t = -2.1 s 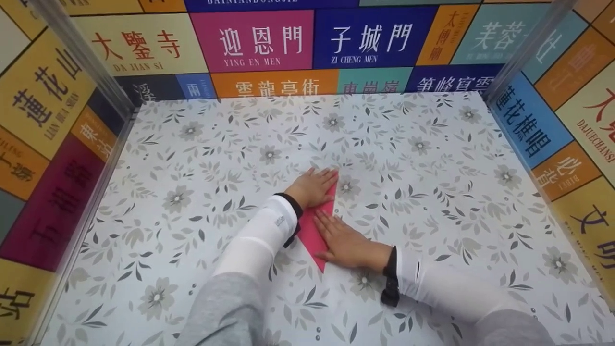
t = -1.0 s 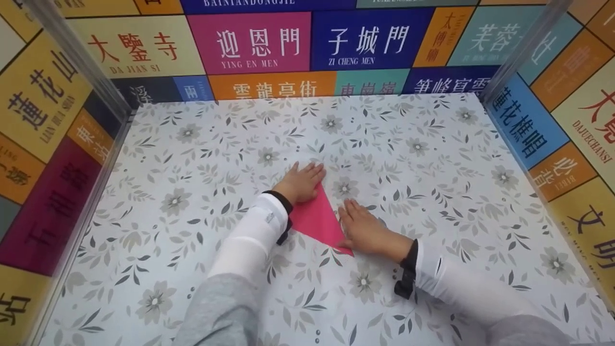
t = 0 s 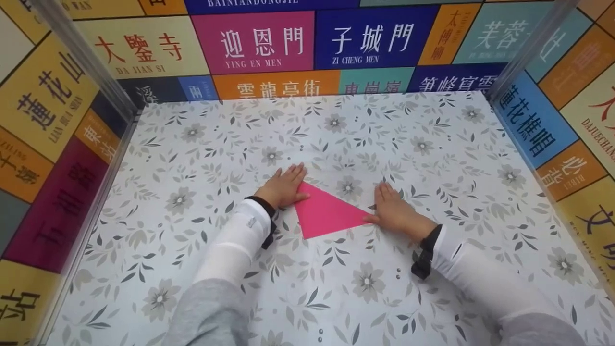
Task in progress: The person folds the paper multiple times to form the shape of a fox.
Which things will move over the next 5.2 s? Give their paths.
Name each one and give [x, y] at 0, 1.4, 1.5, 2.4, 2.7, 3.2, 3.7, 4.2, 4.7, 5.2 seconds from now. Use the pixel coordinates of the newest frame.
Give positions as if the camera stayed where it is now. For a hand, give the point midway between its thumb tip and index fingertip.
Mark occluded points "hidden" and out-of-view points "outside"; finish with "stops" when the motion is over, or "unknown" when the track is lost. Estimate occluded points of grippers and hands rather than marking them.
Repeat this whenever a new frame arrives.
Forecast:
pink origami paper: [325, 211] [333, 199] stops
left hand: [315, 178] [300, 179] [298, 180] [324, 200] stops
right hand: [377, 198] [382, 168] stops

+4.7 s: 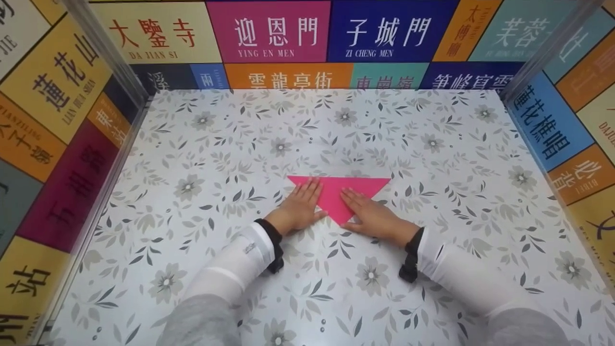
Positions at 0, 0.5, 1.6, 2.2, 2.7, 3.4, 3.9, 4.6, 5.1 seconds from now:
right hand: [346, 205] [346, 207] [345, 208] [345, 208] [354, 204] [357, 193] [359, 180] stops

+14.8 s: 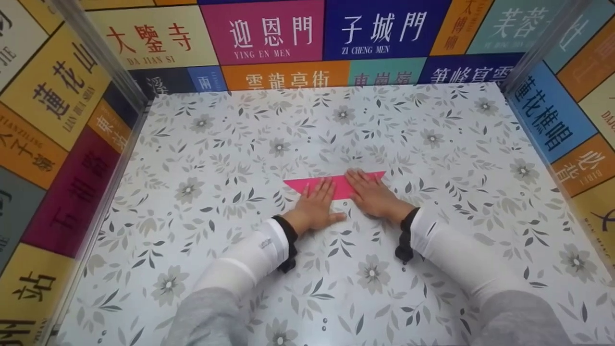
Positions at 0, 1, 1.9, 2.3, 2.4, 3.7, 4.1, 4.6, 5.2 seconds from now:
left hand: [347, 194] [343, 182] stops

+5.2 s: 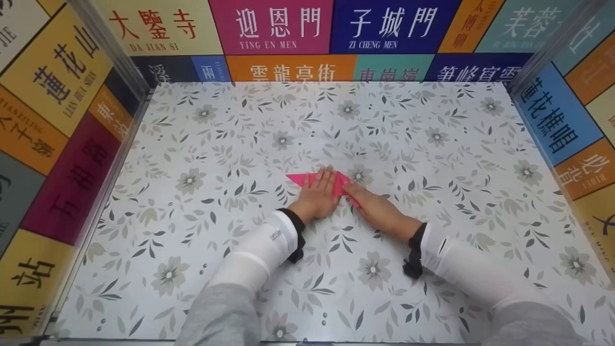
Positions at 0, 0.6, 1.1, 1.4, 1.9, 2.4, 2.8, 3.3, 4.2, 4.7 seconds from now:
left hand: [345, 177] [345, 177] [351, 176] [356, 183] unknown
right hand: [352, 188] [349, 189] [351, 194] [351, 201] [356, 188] [368, 175] [361, 180] [355, 182] stops

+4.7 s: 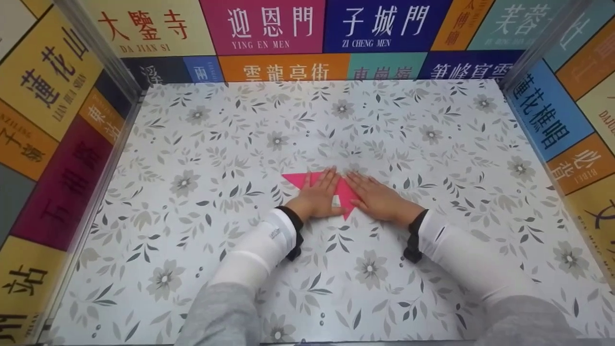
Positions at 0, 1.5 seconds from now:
right hand: [354, 185] [367, 182]

